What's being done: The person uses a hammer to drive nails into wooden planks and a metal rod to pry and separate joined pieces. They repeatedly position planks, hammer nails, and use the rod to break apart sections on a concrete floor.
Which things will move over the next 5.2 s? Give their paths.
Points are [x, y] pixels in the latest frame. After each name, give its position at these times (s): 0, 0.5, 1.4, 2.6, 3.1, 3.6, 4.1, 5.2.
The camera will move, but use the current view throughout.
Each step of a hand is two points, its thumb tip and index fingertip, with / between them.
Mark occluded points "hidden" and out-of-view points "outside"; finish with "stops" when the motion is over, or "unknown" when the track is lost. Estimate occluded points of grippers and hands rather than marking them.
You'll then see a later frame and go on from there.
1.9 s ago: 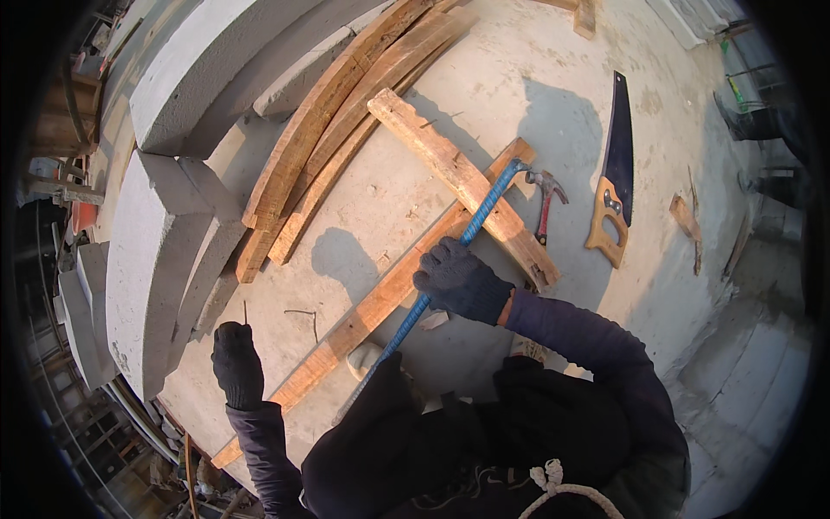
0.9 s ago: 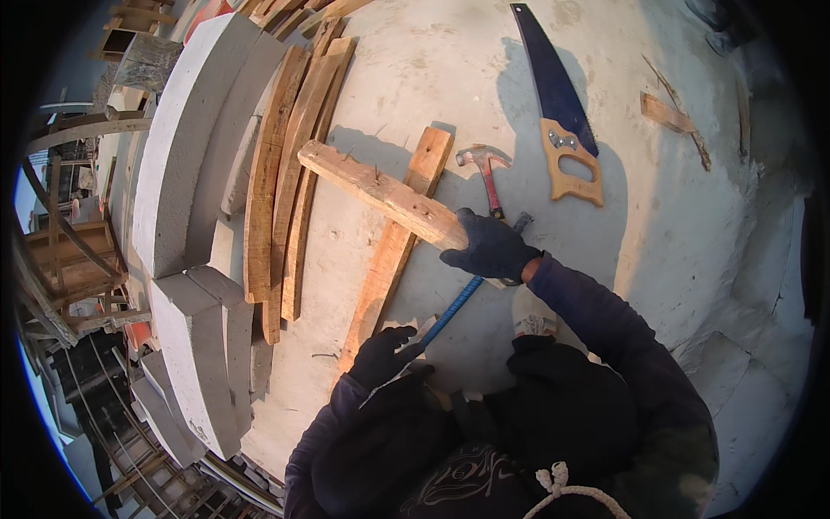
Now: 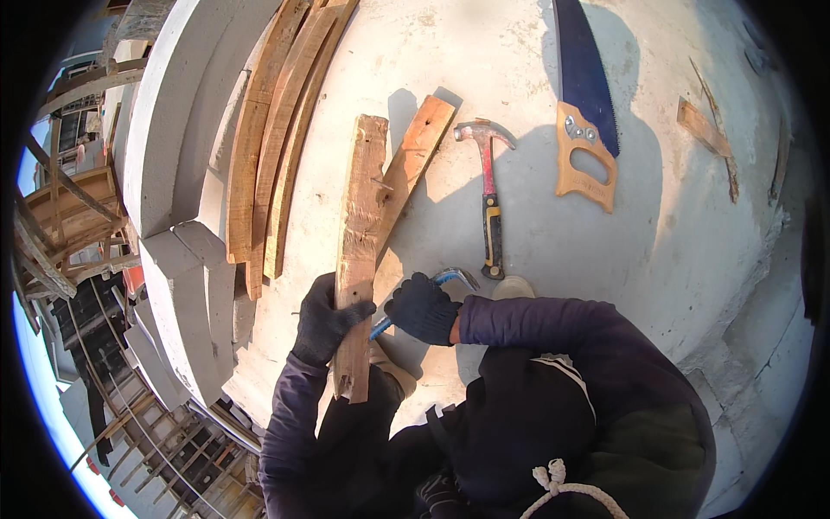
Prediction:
blue metal pry bar: [392, 319] [343, 361] stops
red-handled claw hammer: [490, 195] [490, 195] [571, 241] [547, 188] [578, 222] [569, 213] [542, 224] [587, 259]
short wooden plank with nails: [359, 253] [420, 223] [474, 228] [466, 228] [483, 235] [485, 232] [485, 234] [483, 206]
left hand: [369, 305]/[350, 282] [379, 319]/[368, 277] [423, 299]/[402, 262] [410, 300]/[393, 267] [452, 276]/[423, 246] [453, 272]/[425, 243] [450, 271]/[425, 246] [447, 254]/[422, 235]
right hand: [401, 319]/[407, 313] [481, 241]/[507, 213] [522, 302]/[539, 287] [512, 243]/[522, 238] [544, 256]/[544, 255] [547, 254]/[550, 250] [527, 268]/[532, 254] [509, 285]/[516, 289]

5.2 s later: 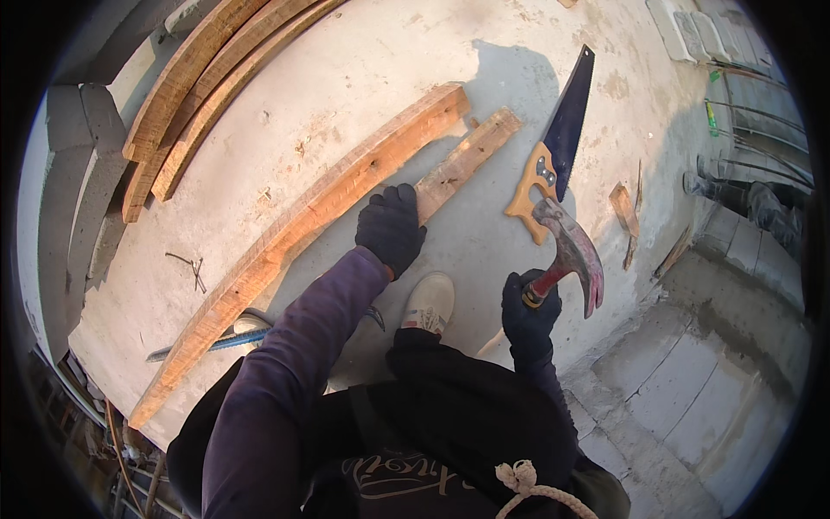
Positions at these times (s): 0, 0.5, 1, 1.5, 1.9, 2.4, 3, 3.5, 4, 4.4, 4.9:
red-handled claw hammer: [555, 270] [496, 241] [492, 242] [553, 217] [519, 215] [535, 206] [544, 238] [565, 211] [579, 217] [554, 215] [546, 211]
short wooden plank with nails: [425, 197] [427, 204] [430, 206] [428, 198] [417, 205] [414, 204] [424, 212] [440, 196] [439, 200] [448, 199] [497, 152]
left hand: [422, 230]/[403, 201] [422, 236]/[403, 208] [425, 237]/[408, 208] [411, 223]/[411, 179] [400, 217]/[413, 183] [400, 213]/[416, 180] [409, 229]/[424, 191] [426, 229]/[429, 179] [425, 237]/[425, 180] [408, 274]/[396, 206] [411, 229]/[387, 57]
right hand: [510, 275]/[519, 281] [499, 271]/[509, 273] [487, 267]/[499, 263] [540, 246]/[552, 241] [539, 248]/[548, 241] [548, 245]/[556, 239] [543, 264]/[549, 258] [558, 240]/[564, 238] [563, 248]/[567, 245] [536, 237]/[541, 238] [537, 243]/[540, 239]

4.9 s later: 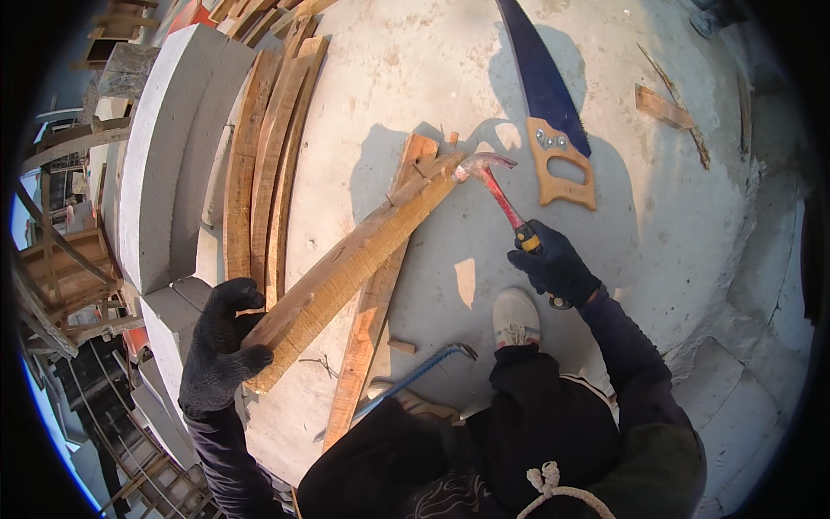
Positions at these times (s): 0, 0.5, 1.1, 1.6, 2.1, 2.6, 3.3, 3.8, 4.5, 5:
red-handled claw hammer: [512, 218] [521, 182] [513, 158] [502, 175] [529, 210] [533, 229] [560, 203] [568, 176] [538, 237] [519, 245]
short wooden plank with nails: [353, 262] [307, 188] [295, 163] [296, 170] [381, 239] [406, 266] [397, 281] [400, 287] [387, 302] [397, 297]
left hand: [280, 354]/[258, 282] [197, 152]/[197, 106] [189, 114]/[191, 107] [169, 131]/[174, 139] [310, 350]/[299, 297] [369, 362]/[343, 343] [366, 370]/[340, 355] [365, 377]/[337, 361] [356, 389]/[326, 362] [368, 391]/[337, 366]
right hand: [515, 254]/[522, 246] [527, 207]/[536, 191] [525, 188]/[532, 176] [512, 198]/[521, 185] [521, 229]/[526, 229] [525, 251]/[528, 253] [517, 253]/[523, 255] [531, 236]/[548, 228] [519, 285]/[529, 274] [518, 286]/[528, 279]

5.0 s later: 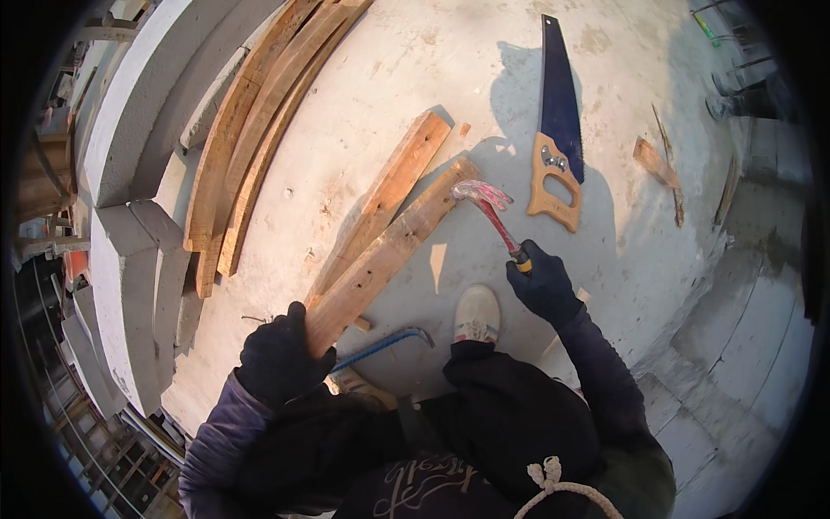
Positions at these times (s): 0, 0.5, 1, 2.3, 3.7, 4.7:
blue metal pry bar: [357, 356] [357, 356] [357, 356] [331, 370] [356, 292] [430, 199]
red-handled claw hammer: [506, 236] [524, 253] [537, 294] [533, 285] stops
short wooden plank with nails: [386, 257] [375, 251] [380, 261] [430, 240] [450, 187] [460, 182]
left hand: [335, 359]/[302, 325] [328, 357]/[320, 327] [345, 365]/[345, 321] [341, 380]/[331, 358] [342, 340]/[322, 339] [453, 215]/[416, 217]
right hand: [515, 270]/[526, 265] [517, 291]/[526, 292] [524, 298]/[536, 291] [443, 268]/[432, 250] [443, 209]/[454, 233] [467, 217]/[473, 224]

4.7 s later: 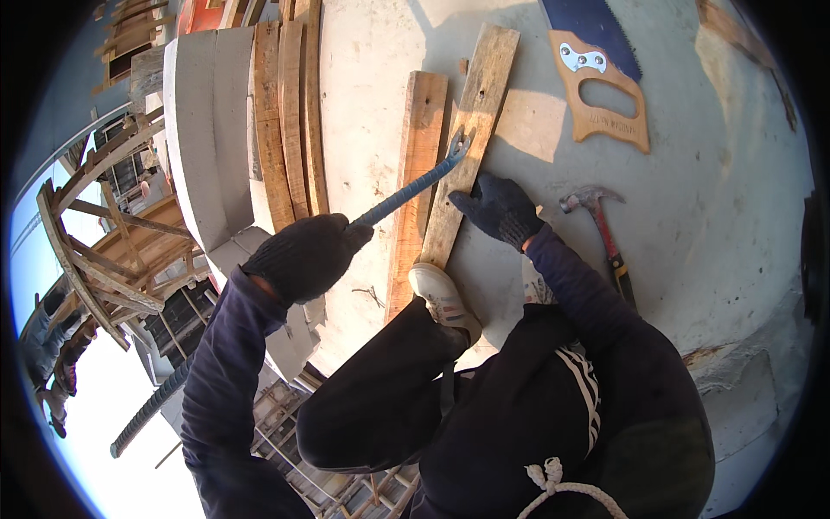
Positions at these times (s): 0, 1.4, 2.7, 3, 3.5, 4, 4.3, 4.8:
blue metal pry bar: [337, 234] [384, 274] [383, 271] [379, 278] [386, 268] [407, 286] [411, 288] [434, 299]
short wooden plank with nails: [467, 149] [312, 224] [312, 224] [312, 224] [312, 224] [312, 224] [312, 224] [502, 239]
medium-length wooden beam: [267, 130] [267, 130] [267, 130] [267, 130] [272, 172] [303, 123] [342, 125] [379, 135]
left hand: [363, 237]/[345, 243] [378, 295]/[381, 289] [383, 293]/[383, 289] [379, 285]/[381, 277] [382, 280]/[383, 275] [406, 303]/[409, 293] [417, 311]/[415, 295] [448, 318]/[439, 306]
right hand: [454, 198]/[480, 196] [340, 130]/[346, 120] [294, 207]/[279, 172] [250, 221]/[256, 190] [258, 221]/[260, 200] [302, 175]/[276, 132] [381, 172]/[359, 122] [573, 211]/[542, 195]

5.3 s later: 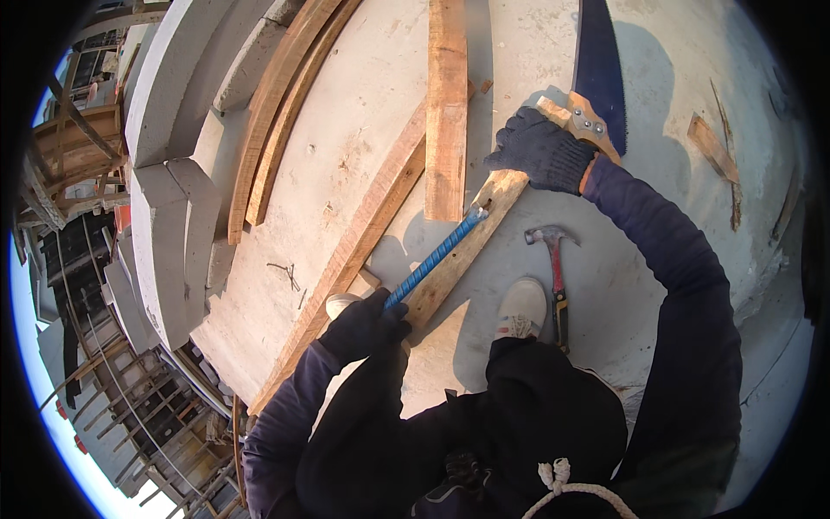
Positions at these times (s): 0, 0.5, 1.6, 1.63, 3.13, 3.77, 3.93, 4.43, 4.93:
blue metal pry bar: [402, 291] [397, 267] [401, 279] [407, 280] [449, 254] [400, 258] [382, 266] [353, 307] [399, 295]
short wooden plank with nails: [482, 218] [464, 190] [476, 183] stops
medium-length wooden beam: [447, 91] [447, 91] [424, 71] [421, 67] [369, 167] [381, 185] [378, 185] stops
left hand: [408, 318]/[389, 311] [394, 293]/[375, 297] [406, 312]/[379, 316] [411, 311]/[382, 317] [458, 283]/[410, 292] [389, 303]/[372, 292] [368, 308]/[349, 309] [301, 397]/[279, 395] [359, 355]/[347, 352]
right hand: [521, 165]/[494, 161] [488, 138]/[470, 140] [417, 128]/[452, 84] [415, 133]/[446, 86] [494, 294]/[513, 248] [516, 256]/[529, 224] [508, 257]/[519, 226] [470, 255]/[505, 195] [436, 222]/[451, 148]

